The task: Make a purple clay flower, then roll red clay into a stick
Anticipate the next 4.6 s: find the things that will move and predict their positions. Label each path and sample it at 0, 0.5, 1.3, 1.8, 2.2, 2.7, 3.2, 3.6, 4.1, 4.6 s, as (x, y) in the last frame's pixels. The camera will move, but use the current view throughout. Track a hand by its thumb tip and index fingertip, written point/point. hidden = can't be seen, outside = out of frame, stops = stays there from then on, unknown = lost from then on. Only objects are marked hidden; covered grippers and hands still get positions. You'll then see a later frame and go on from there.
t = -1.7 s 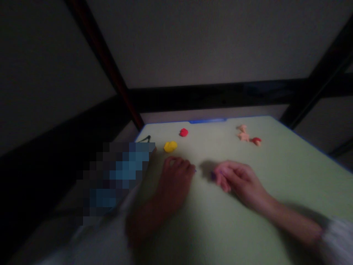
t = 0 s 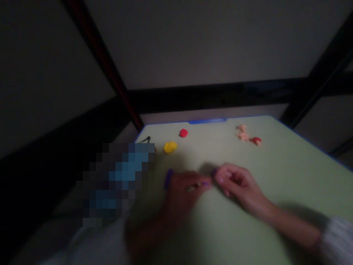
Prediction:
small purple clay piece: (206, 183) (206, 184) (207, 185) (209, 184) hidden hidden hidden (218, 188) (219, 185) (220, 184)
left hand: (210, 185)/(213, 183) (205, 176)/(209, 186) (210, 190)/(209, 189) (211, 184)/(217, 187) (216, 191)/(213, 196) (222, 208)/(213, 201) (216, 189)/(214, 191) (216, 183)/(215, 193) (207, 172)/(209, 189) (206, 171)/(208, 188)
right hand: (215, 177)/(219, 185) (215, 180)/(220, 188) (213, 183)/(218, 191) (217, 175)/(221, 183) (217, 172)/(220, 181) (217, 174)/(221, 183) (214, 202)/(210, 194) (217, 192)/(213, 200) (216, 187)/(209, 189) (215, 187)/(215, 186)

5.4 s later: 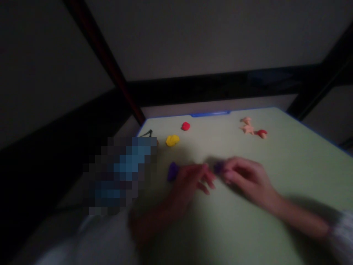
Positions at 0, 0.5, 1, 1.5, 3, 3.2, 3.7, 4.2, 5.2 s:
small purple clay piece: (225, 173) (221, 175) (220, 179) (221, 178) (223, 187) (223, 187) (219, 182) stops
left hand: (209, 165)/(213, 179) (219, 176)/(225, 180) (219, 177)/(224, 180) (218, 177)/(223, 182) (226, 186)/(219, 193) (225, 185)/(218, 194) (220, 180)/(218, 192) (217, 174)/(220, 185) (223, 181)/(220, 190)
right hand: (222, 173)/(226, 181) (220, 182)/(215, 177) (217, 185)/(216, 169) (218, 185)/(220, 180) (227, 191)/(220, 194) (227, 191)/(223, 196) (221, 188)/(212, 184) (228, 184)/(214, 177) (226, 185)/(215, 183)

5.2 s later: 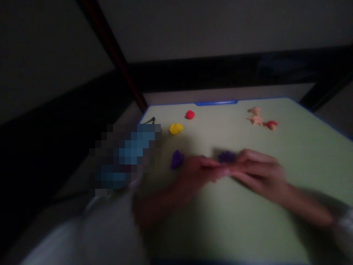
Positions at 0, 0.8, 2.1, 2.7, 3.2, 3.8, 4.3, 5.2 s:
left hand: (228, 171)/(224, 180) (220, 157)/(223, 170) (222, 166)/(223, 177) (223, 168)/(224, 170) (222, 169)/(225, 169) (225, 170)/(224, 177) (223, 167)/(222, 174) (223, 167)/(221, 175)
right hand: (232, 174)/(220, 172) (230, 169)/(222, 166) (229, 172)/(220, 166) (231, 169)/(222, 168) (231, 170)/(222, 167) (230, 173)/(222, 172) (225, 171)/(217, 168) (224, 172)/(219, 163)

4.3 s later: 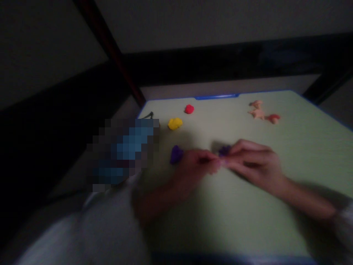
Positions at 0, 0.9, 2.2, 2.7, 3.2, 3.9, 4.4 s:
left hand: (223, 162)/(222, 170) (223, 163)/(221, 170) (224, 161)/(223, 160) (222, 159)/(220, 169) (222, 161)/(223, 165) (224, 163)/(225, 165) (224, 165)/(224, 168)
right hand: (226, 166)/(218, 163) (224, 167)/(220, 159) (225, 156)/(225, 161) (225, 162)/(218, 159) (227, 160)/(223, 160) (228, 164)/(222, 160) (231, 166)/(223, 167)

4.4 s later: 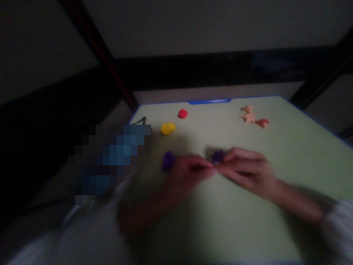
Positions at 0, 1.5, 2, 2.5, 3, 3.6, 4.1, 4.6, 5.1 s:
right hand: (222, 172)/(215, 173) (218, 171)/(212, 168) (218, 173)/(212, 174) (218, 173)/(212, 170) (219, 175)/(212, 173) (219, 170)/(213, 165) (218, 171)/(210, 164) (220, 175)/(210, 172) (217, 172)/(211, 166)

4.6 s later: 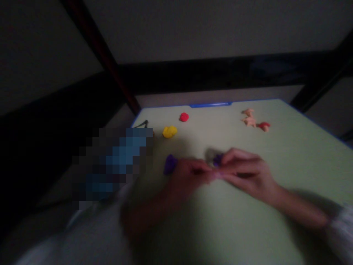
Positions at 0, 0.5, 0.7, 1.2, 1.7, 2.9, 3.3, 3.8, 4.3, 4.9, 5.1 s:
small purple clay piece: (217, 174) (219, 172) (218, 170) (218, 173) (219, 172) (218, 165) (216, 166) (216, 167) (217, 167) (218, 166) (219, 170)
left hand: (221, 175)/(217, 183) (219, 171)/(214, 179) (218, 172)/(215, 176) (220, 173)/(219, 179) (220, 175)/(220, 175) (219, 172)/(220, 169) (216, 170)/(216, 173) (214, 164)/(213, 178) (215, 166)/(214, 178) (216, 168)/(216, 176) (217, 170)/(217, 178)
right hand: (222, 178)/(213, 175) (220, 176)/(214, 170) (222, 174)/(215, 170) (221, 176)/(213, 171) (223, 175)/(215, 173) (224, 170)/(218, 170) (219, 169)/(223, 176) (221, 167)/(225, 177) (223, 173)/(214, 170) (223, 172)/(216, 167) (222, 174)/(214, 171)

